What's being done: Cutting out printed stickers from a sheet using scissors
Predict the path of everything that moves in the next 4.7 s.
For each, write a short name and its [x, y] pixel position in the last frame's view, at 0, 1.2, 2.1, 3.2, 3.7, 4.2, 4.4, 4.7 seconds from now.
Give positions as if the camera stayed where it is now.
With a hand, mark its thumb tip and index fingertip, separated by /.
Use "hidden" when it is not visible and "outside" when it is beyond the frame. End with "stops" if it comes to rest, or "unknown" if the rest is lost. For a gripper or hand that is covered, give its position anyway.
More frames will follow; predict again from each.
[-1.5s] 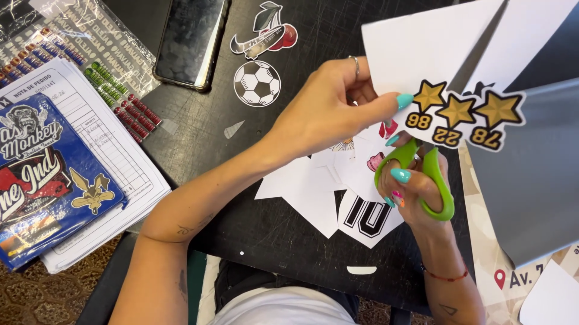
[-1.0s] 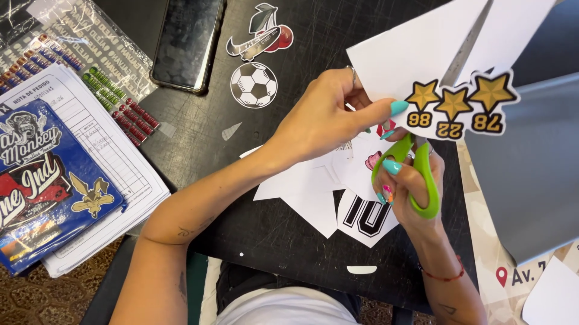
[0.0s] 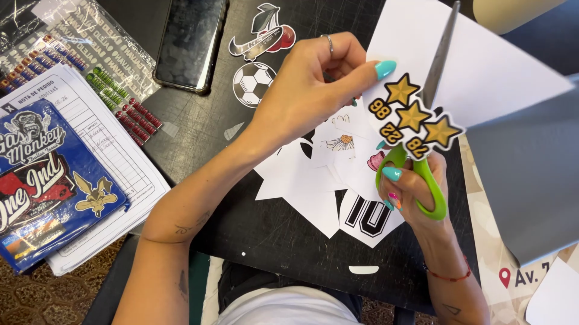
green-handled scissors: [416, 152] [408, 142] [411, 141] [421, 154] [429, 141] [421, 140] [413, 143] [397, 148]
three gold stars sticker sheet: [418, 110] [390, 94] [394, 108] [423, 122] [414, 118] [391, 101] [379, 96] [362, 86]
left hand: [387, 67]/[362, 85] [386, 58]/[367, 67] [387, 82]/[366, 110] [405, 116]/[379, 137] [398, 103]/[365, 121] [383, 74]/[375, 97] [383, 63]/[370, 88] [377, 51]/[355, 76]
right hand: [388, 172]/[382, 162] [381, 171]/[379, 157] [384, 170]/[387, 160] [398, 168]/[399, 148] [398, 170]/[391, 157] [392, 173]/[387, 151] [387, 177]/[381, 158] [375, 181]/[370, 167]

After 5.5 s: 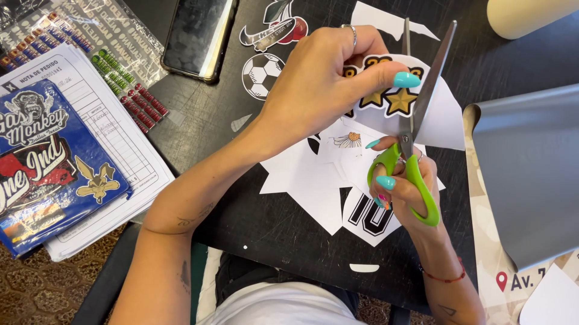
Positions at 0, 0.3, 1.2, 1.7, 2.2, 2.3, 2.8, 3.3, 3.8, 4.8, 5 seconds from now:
green-handled scissors: [406, 144] [408, 143] [423, 139] [425, 137] [431, 136] [432, 135] [427, 138] [406, 144] [392, 154] [413, 147] [421, 143]
three gold stars sticker sheet: [382, 96] [386, 96] [403, 112] [407, 113] [406, 108] [405, 108] [399, 87] [389, 69] [381, 68] [397, 80] [404, 83]
left hand: [402, 66]/[376, 82] [404, 69]/[377, 86] [411, 98]/[370, 104] [416, 99]/[375, 105] [394, 105]/[387, 102] [383, 114]/[390, 97] [379, 78]/[383, 43] [386, 42]/[375, 0] [385, 31]/outside [397, 57]/[390, 29] [398, 71]/[403, 33]
right hand: [383, 178]/[374, 149] [381, 178]/[374, 145] [396, 174]/[387, 142] [395, 167]/[394, 144] [400, 167]/[397, 144] [402, 167]/[398, 145] [399, 172]/[391, 149] [383, 181]/[375, 162] [372, 186]/[366, 169] [390, 185]/[380, 160] [395, 181]/[385, 158]

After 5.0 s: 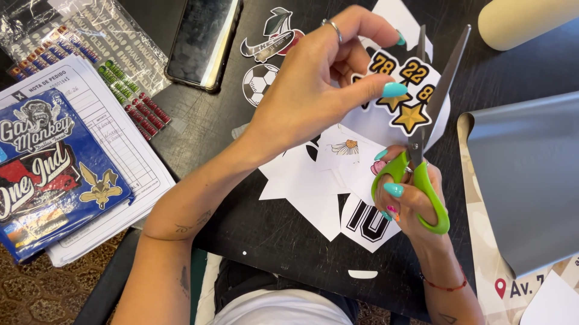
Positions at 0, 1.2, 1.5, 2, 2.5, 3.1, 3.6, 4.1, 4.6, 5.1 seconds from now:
green-handled scissors: [415, 151] [432, 166] [437, 163] [436, 153] [429, 149] [421, 153] [453, 146] [457, 146] stops
three gold stars sticker sheet: [396, 94] [437, 134] [435, 139] [415, 122] [405, 114] [389, 101] [440, 91] [438, 101] [439, 105] [438, 98]
left hand: [391, 83]/[394, 48] [406, 138]/[390, 143] [405, 140]/[387, 142] [384, 108]/[378, 118] [375, 96]/[369, 107] [387, 63]/[370, 77] [430, 114]/[433, 107] [429, 118]/[428, 121] [429, 118]/[429, 124] [425, 110]/[417, 119]
right hand: [391, 188]/[381, 165] [402, 183]/[402, 182] [409, 185]/[405, 179] [405, 185]/[400, 161] [399, 184]/[392, 162] [393, 183]/[389, 167] [414, 173]/[413, 154] [423, 179]/[418, 144] [423, 178]/[415, 145] [424, 181]/[421, 152]

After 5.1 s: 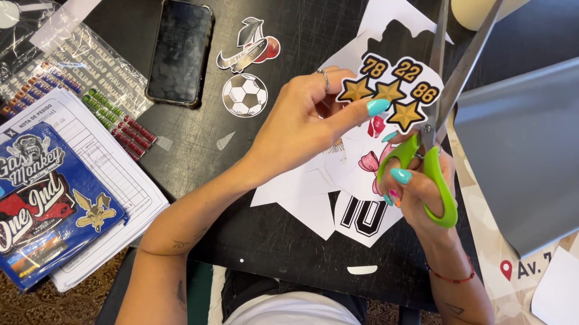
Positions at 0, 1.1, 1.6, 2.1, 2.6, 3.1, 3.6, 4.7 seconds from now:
green-handled scissors: [428, 133] [396, 149] [386, 154] [396, 145] [406, 139] [406, 141] [401, 145] [394, 148]
three gold stars sticker sheet: [392, 90] [363, 73] [359, 72] [383, 67] [391, 74] [391, 70] [391, 68] [395, 86]
left hand: [380, 104]/[378, 113] [347, 65]/[324, 86] [342, 59]/[336, 72] [360, 91]/[343, 117] [375, 105]/[358, 127] [368, 99]/[359, 123] [361, 86]/[345, 111] [363, 93]/[347, 119]
right hand: [398, 173]/[395, 143] [377, 186]/[366, 165] [367, 188]/[360, 171] [373, 182]/[363, 156] [381, 179]/[374, 152] [381, 178]/[372, 156] [377, 182]/[369, 163] [375, 190]/[364, 161]

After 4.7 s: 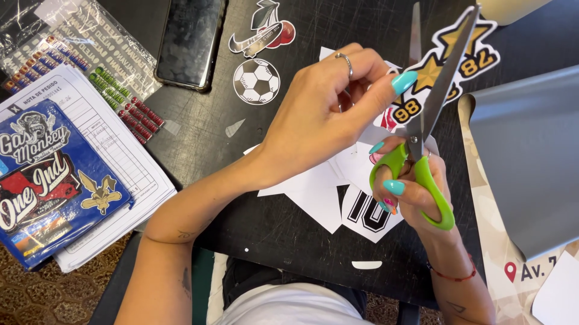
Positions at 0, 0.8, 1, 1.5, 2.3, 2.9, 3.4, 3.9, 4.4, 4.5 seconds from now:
green-handled scissors: [415, 143] [434, 146] [438, 151] [444, 149] [443, 150] [446, 150] [449, 146] [438, 145] [424, 144] [424, 140]
three gold stars sticker sheet: [432, 75] [420, 95] [429, 101] [441, 114] [443, 115] [449, 113] [438, 101] [418, 89] [400, 82] [396, 76]
left hand: [395, 81]/[374, 109] [402, 79]/[380, 99] [402, 97]/[372, 107] [412, 124]/[381, 132] [420, 135]/[416, 137] [425, 139]/[391, 155] [407, 108]/[361, 127] [394, 84]/[368, 103] [385, 64]/[358, 90] [383, 61]/[359, 85]
right hand: [393, 185]/[382, 155] [402, 188]/[390, 154] [407, 188]/[394, 155] [410, 187]/[401, 153] [409, 182]/[398, 164] [408, 176]/[417, 187] [412, 177]/[406, 154] [403, 178]/[398, 160] [393, 177]/[389, 163] [392, 168]/[390, 153]

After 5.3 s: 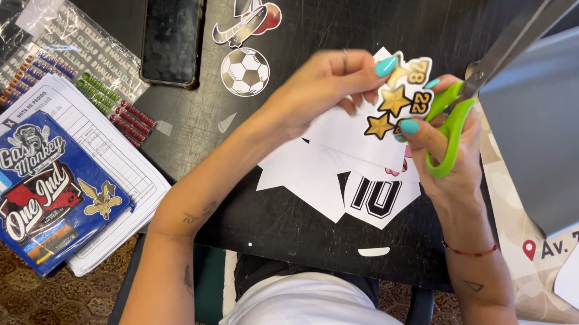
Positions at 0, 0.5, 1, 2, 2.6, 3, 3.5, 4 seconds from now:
green-handled scissors: [470, 86] [466, 82] [480, 82] [407, 116] [411, 112] [410, 116] [404, 127] [399, 132]
three gold stars sticker sheet: [398, 99] [383, 126] [406, 58] [389, 59] [390, 56] [388, 57] [376, 69] [366, 76]
left hand: [388, 79]/[377, 90] [398, 99]/[376, 106] [396, 79]/[392, 80] [373, 80]/[366, 77] [376, 76]/[373, 74] [374, 82]/[366, 74] [360, 89]/[346, 82] [358, 81]/[338, 78]
right hand: [406, 123]/[434, 90] [412, 110]/[439, 82] [436, 113]/[443, 81] [380, 158]/[381, 130] [381, 154]/[382, 121] [380, 157]/[380, 129] [379, 168]/[377, 140] [379, 172]/[374, 145]

